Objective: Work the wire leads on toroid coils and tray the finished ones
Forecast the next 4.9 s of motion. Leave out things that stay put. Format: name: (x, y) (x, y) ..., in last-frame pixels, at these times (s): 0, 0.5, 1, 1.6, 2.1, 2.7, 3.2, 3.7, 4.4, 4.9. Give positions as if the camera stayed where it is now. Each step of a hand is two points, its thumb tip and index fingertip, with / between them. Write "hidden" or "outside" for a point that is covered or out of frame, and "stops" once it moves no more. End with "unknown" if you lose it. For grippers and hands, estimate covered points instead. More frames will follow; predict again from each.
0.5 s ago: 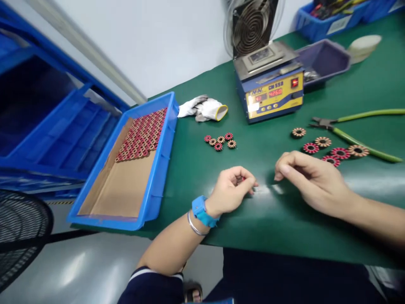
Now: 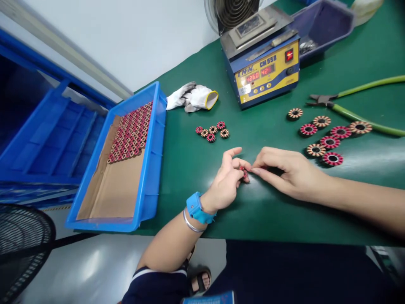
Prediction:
red toroid coil: (244, 173) (245, 161) (250, 161) (248, 160) (250, 163) (259, 172) (327, 145) stops
red toroid coil: (211, 138) (211, 138) (211, 138) (211, 138) (211, 138) (211, 138) (211, 138) (211, 138) (240, 152) (253, 157)
left hand: (246, 172)/(242, 152) (247, 159)/(237, 143) (251, 162)/(235, 138) (254, 166)/(231, 137) (258, 170)/(234, 138) (241, 166)/(229, 141) (210, 147)/(201, 138) (215, 144)/(206, 138) (251, 156)/(235, 150) (265, 167)/(255, 152)
right hand: (254, 169)/(257, 176) (271, 157)/(272, 161) (263, 166)/(263, 164) (256, 169)/(261, 177) (263, 156)/(266, 162) (252, 182)/(243, 161) (256, 193)/(245, 183) (249, 161)/(254, 133) (261, 165)/(252, 144) (261, 164)/(258, 158)

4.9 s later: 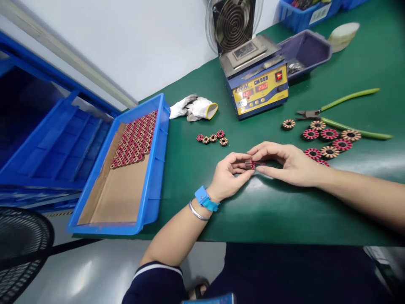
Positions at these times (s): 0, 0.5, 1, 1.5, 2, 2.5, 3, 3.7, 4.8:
left hand: (260, 173)/(252, 159) (265, 177)/(254, 164) (263, 177)/(252, 164) (262, 174)/(246, 163) (264, 178)/(248, 165) (266, 178)/(248, 166) stops
right hand: (257, 170)/(254, 164) (258, 163)/(264, 168) (253, 170)/(255, 168) (258, 157)/(259, 156) (251, 166)/(251, 166) (252, 167)/(253, 169) (253, 168)/(253, 170) (252, 169)/(256, 169) (251, 168)/(251, 169)

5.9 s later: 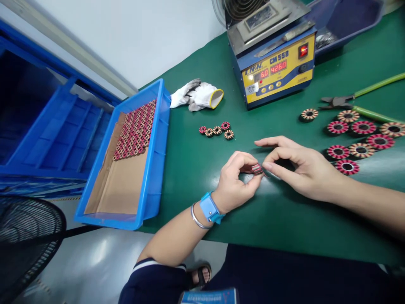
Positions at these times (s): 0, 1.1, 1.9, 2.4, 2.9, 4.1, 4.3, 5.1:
left hand: (265, 174)/(258, 169) (265, 174)/(263, 171) (263, 172)/(255, 161) (268, 176)/(259, 163) (264, 178)/(262, 165) (266, 178)/(263, 164) (267, 179)/(263, 165) (268, 180)/(265, 166)
right hand: (265, 165)/(265, 171) (273, 157)/(279, 165) (267, 177)/(270, 182) (264, 168)/(265, 173) (267, 163)/(267, 162) (267, 168)/(268, 174) stops

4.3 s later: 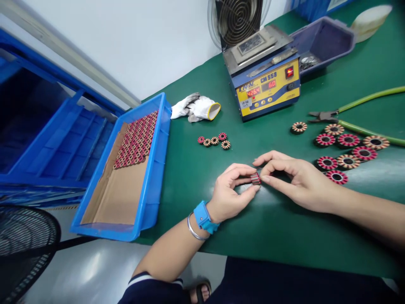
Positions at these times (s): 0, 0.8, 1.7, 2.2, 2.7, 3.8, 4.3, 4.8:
red toroid coil: (255, 178) (256, 180) (253, 178) (256, 181) (257, 182) (253, 183) (249, 191) (248, 191)
left hand: (262, 189)/(258, 175) (264, 190)/(260, 177) (260, 186)/(253, 177) (264, 191)/(257, 179) (264, 193)/(258, 180) (265, 192)/(255, 179) (261, 202)/(260, 195) (264, 197)/(259, 197)
right hand: (261, 178)/(263, 184) (264, 180)/(264, 184) (260, 183)/(259, 177) (267, 167)/(270, 172) (262, 179)/(264, 186) (267, 186)/(265, 187) (268, 193)/(267, 199) (266, 193)/(267, 199)

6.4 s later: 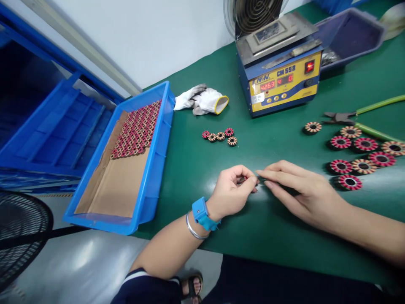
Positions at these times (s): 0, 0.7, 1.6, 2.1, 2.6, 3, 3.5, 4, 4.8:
red toroid coil: (243, 180) (243, 182) (243, 187) (243, 187) (242, 187) (242, 187) (246, 192) (251, 199) (250, 194)
left hand: (263, 179)/(256, 184) (268, 184)/(258, 189) (267, 190)/(258, 195) (276, 193)/(259, 195) (268, 201)/(263, 208) (266, 189)/(258, 194) (274, 198)/(260, 202) (272, 205)/(261, 208) (277, 203)/(264, 208)
right hand: (270, 182)/(253, 178) (274, 183)/(262, 181) (271, 191)/(268, 191) (271, 192)/(262, 189) (267, 194)/(279, 207) (270, 193)/(265, 192) (275, 199)/(270, 201) (268, 195)/(273, 206) (283, 207)/(273, 211)

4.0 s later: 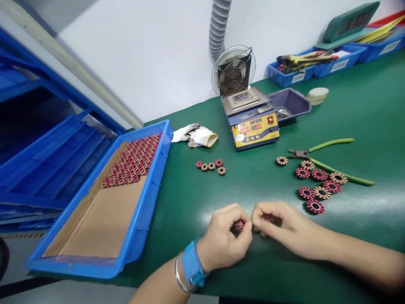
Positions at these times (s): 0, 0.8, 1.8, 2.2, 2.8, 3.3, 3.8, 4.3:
red toroid coil: (239, 225) (238, 220) (237, 209) (240, 202) (243, 201) (242, 201) (248, 206) (250, 213)
left hand: (256, 229)/(248, 234) (260, 227)/(251, 234) (238, 206)/(239, 192) (246, 204)/(242, 194) (247, 206)/(238, 182) (248, 209)/(236, 181) (253, 215)/(240, 183) (226, 198)/(221, 180)
right hand: (252, 221)/(259, 232) (265, 231)/(258, 236) (249, 213)/(246, 210) (262, 199)/(265, 207) (254, 202)/(255, 203) (257, 197)/(262, 209) (266, 196)/(270, 199) (251, 221)/(237, 198)

